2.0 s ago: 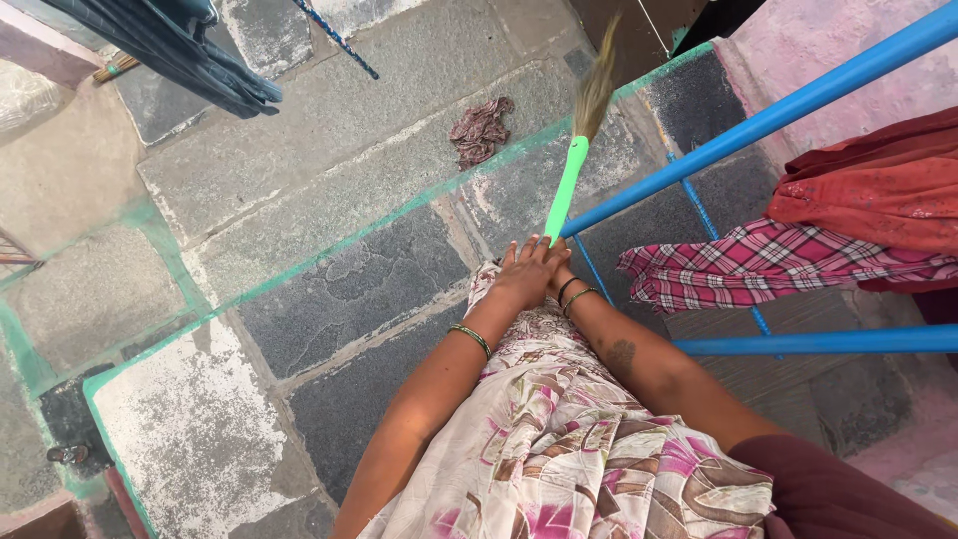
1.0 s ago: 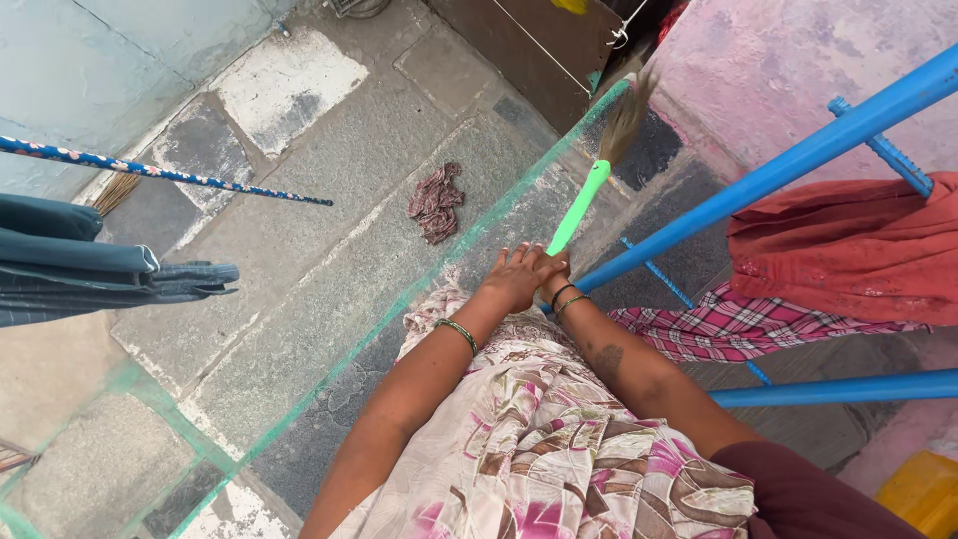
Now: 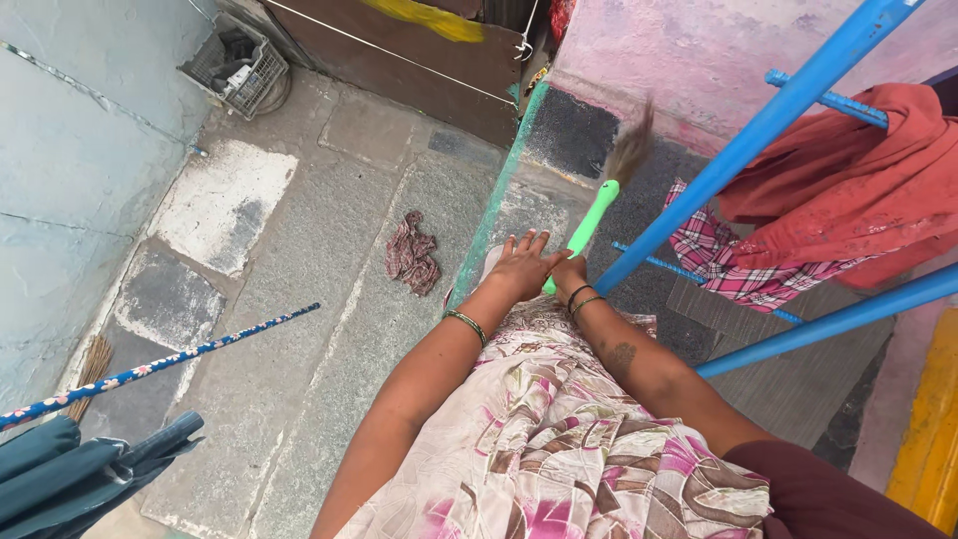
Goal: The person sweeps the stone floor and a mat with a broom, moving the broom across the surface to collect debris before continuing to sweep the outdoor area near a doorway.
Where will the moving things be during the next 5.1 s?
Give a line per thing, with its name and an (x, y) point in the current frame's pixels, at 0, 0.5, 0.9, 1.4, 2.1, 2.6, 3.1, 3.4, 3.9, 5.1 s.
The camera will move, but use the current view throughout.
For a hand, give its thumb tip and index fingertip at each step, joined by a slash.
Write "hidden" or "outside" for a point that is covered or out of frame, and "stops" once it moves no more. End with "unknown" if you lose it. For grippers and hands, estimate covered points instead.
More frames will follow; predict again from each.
grass broom with green handle: (608, 192) (572, 182) (546, 108) (676, 151) (603, 90) (571, 74) (535, 128) (503, 131) (549, 203) (438, 350)
left hand: (537, 278)/(570, 249) (544, 217)/(573, 184) (568, 186)/(597, 159) (559, 160)/(596, 128) (560, 138)/(591, 106) (570, 131)/(599, 98) (550, 167)/(577, 129) (548, 201)/(573, 164) (528, 252)/(550, 208) (475, 260)/(444, 233)
right hand: (548, 252)/(546, 255) (549, 224)/(552, 220) (528, 194)/(521, 183) (617, 156)/(617, 162) (584, 141)/(587, 146) (597, 158)/(605, 140) (567, 193)/(573, 187) (559, 211)/(559, 197) (550, 250)/(553, 253) (499, 260)/(482, 276)

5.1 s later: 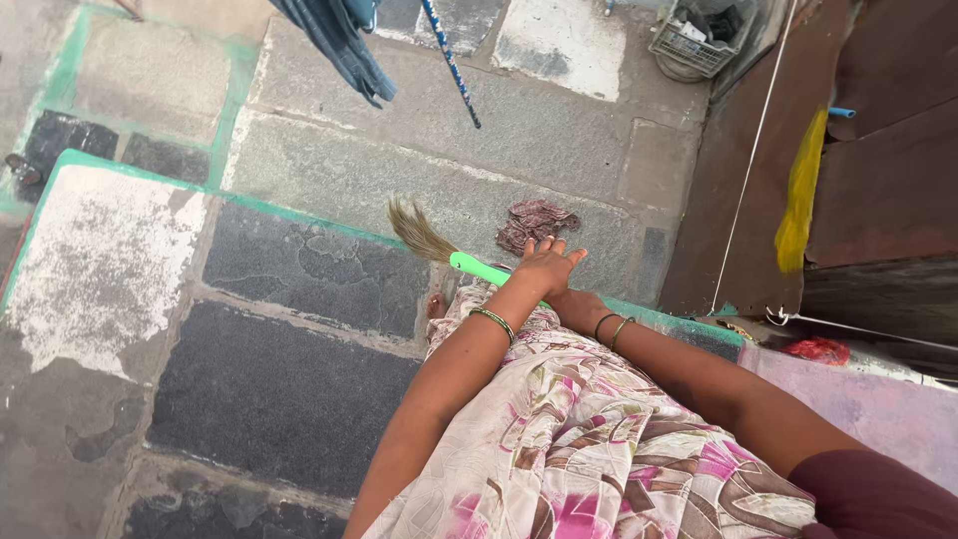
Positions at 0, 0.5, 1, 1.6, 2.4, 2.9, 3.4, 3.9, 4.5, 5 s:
grass broom with green handle: (463, 262) (449, 272) (335, 312) (295, 261) (251, 396) (119, 323) outside (129, 526) outside outside
left hand: (557, 287)/(580, 253) (486, 292)/(498, 260) (433, 279)/(426, 239) (323, 313)/(313, 275) (220, 367)/(194, 353) (199, 394)/(166, 375) (188, 496)/(152, 489) outside outside outside
right hand: (559, 311)/(540, 296) (525, 270)/(521, 273) (442, 301)/(423, 284) (355, 283)/(357, 276) (274, 333)/(277, 326) (209, 331)/(204, 331) (239, 478)/(223, 484) (184, 478)/(188, 482) outside outside

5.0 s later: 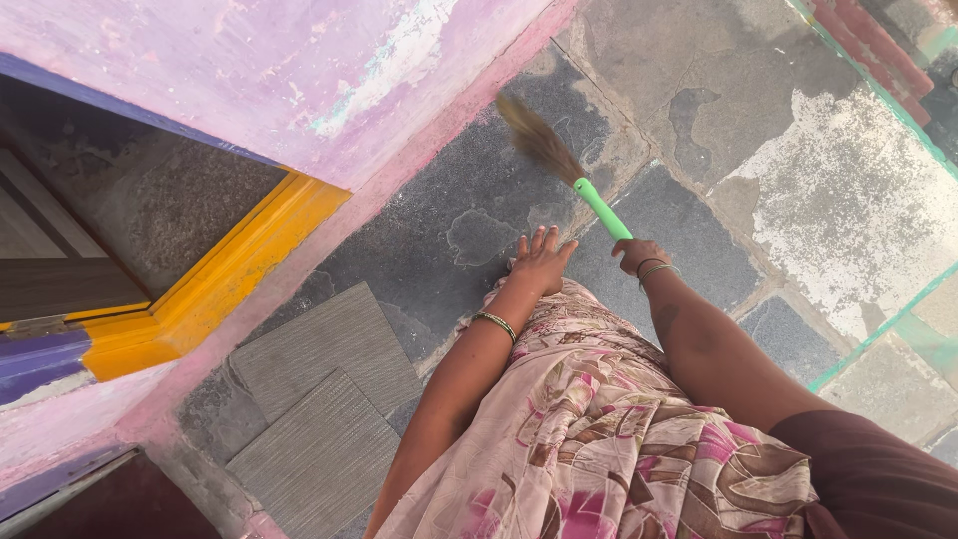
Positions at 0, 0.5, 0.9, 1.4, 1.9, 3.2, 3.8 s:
grass broom with green handle: (585, 190) (517, 140) (439, 232) (521, 115) (502, 225) (641, 135) (713, 10)
left hand: (547, 276)/(574, 242) (542, 245)/(578, 219) (504, 244)/(531, 213) (476, 233)/(503, 209) (500, 273)/(525, 253) (569, 163)/(621, 155) (642, 80)/(699, 68)
right hand: (632, 265)/(611, 255) (588, 259)/(576, 237) (529, 263)/(521, 266) (511, 218)/(516, 206) (530, 323)/(521, 302) (619, 222)/(615, 206) (640, 112)/(652, 113)

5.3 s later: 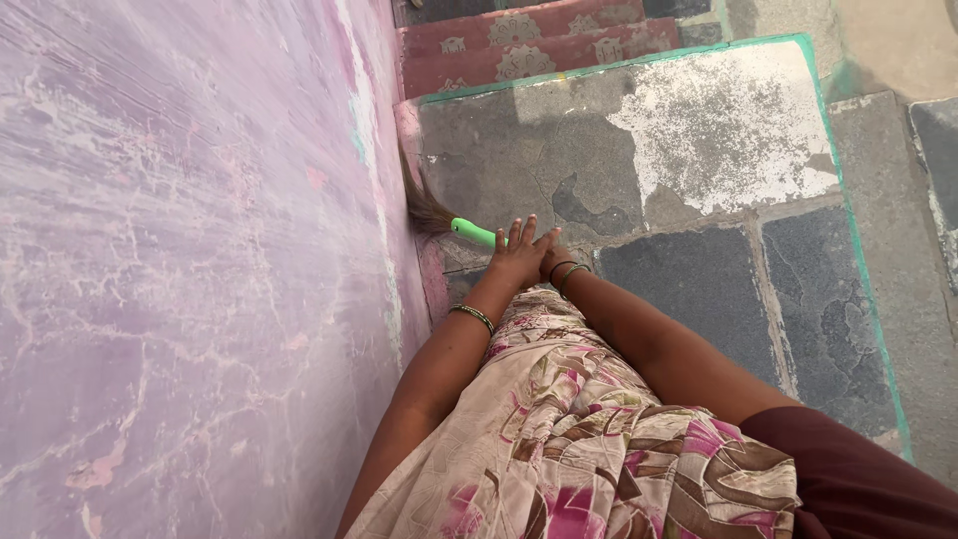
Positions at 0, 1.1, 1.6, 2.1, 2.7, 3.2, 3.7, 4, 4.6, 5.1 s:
grass broom with green handle: (463, 228) (532, 146) (698, 216) (589, 207) (716, 337) (800, 317) (688, 354) (789, 436) (725, 432) (732, 509)
left hand: (537, 272)/(555, 228) (583, 216)/(611, 173) (595, 245)/(644, 234) (591, 329)/(653, 316) (658, 371)/(716, 367) (708, 420)/(765, 403) (688, 428)/(732, 405) (670, 447)/(714, 421) outside/(738, 527) outside
right hand: (529, 275)/(522, 248) (572, 224)/(565, 207) (645, 264)/(648, 256) (595, 310)/(596, 304) (680, 381)/(687, 373) (731, 392)/(728, 377) (688, 425)/(681, 408) (730, 469)/(737, 457) (704, 510)/(696, 499) outside

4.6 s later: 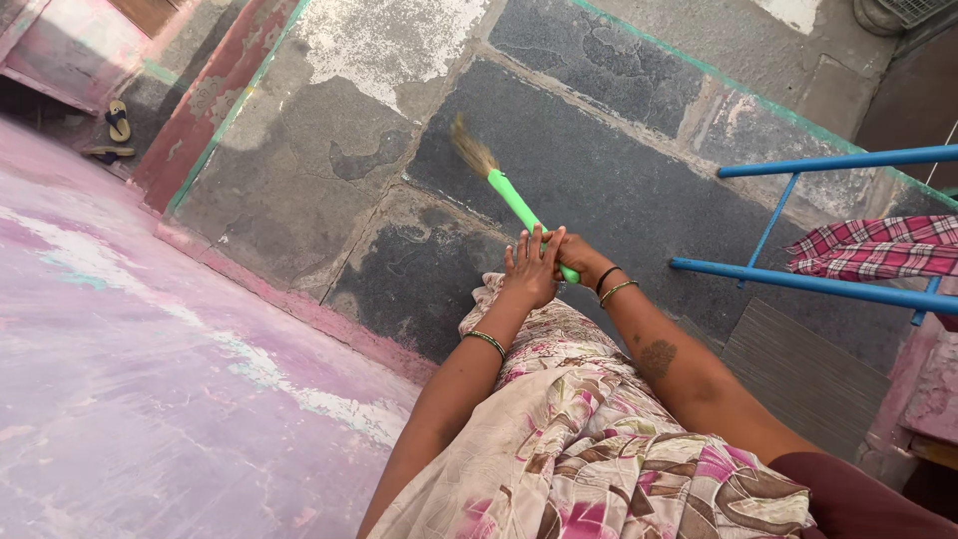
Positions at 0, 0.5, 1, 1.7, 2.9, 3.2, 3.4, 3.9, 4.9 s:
grass broom with green handle: (498, 181) (581, 226) (777, 137) (737, 178) (608, 94) (684, 39) outside (476, 28) outside
left hand: (557, 280)/(561, 228) (604, 290)/(618, 240) (709, 249)/(735, 199) (729, 246)/(754, 199) (614, 133)/(620, 98) (595, 102)/(602, 65) (583, 90)/(593, 42) (528, 27)/outside outside
right hand: (543, 244)/(535, 243) (630, 265)/(628, 257) (735, 202)/(739, 203) (744, 235)/(745, 239) (670, 146)/(650, 148) (655, 98)/(651, 100) (630, 80)/(628, 75) (558, 43)/(539, 44) outside

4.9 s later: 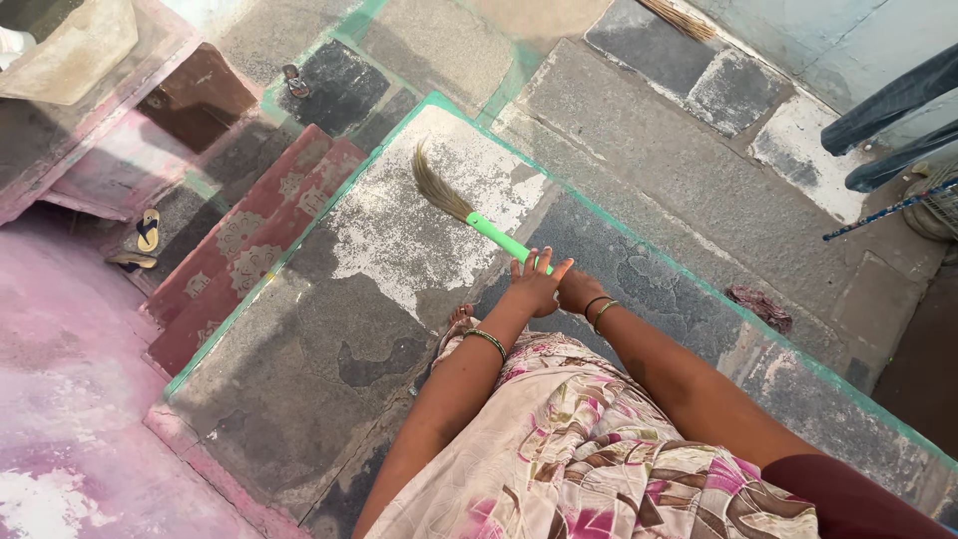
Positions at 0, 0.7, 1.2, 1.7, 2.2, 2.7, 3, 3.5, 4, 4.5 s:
grass broom with green handle: (477, 222) (553, 207) (729, 374) (667, 431) (801, 385) (791, 424) (790, 311) (931, 402) (916, 349) outside
left hand: (552, 306)/(569, 260) (524, 243)/(555, 215) (601, 335)/(644, 328) (637, 397)/(685, 392) (673, 449)/(720, 453) (734, 439)/(780, 454) (786, 408)/(831, 418) (815, 389)/(858, 404) (881, 384)/(927, 396) (936, 395)/outside
right hand: (558, 297)/(559, 285) (576, 272)/(564, 268) (614, 422)/(645, 435) (623, 418)/(625, 421) (687, 456)/(704, 452) (727, 448)/(725, 452) (751, 403)/(756, 405) (827, 407)/(835, 412) (863, 390)/(864, 393) (955, 405)/outside

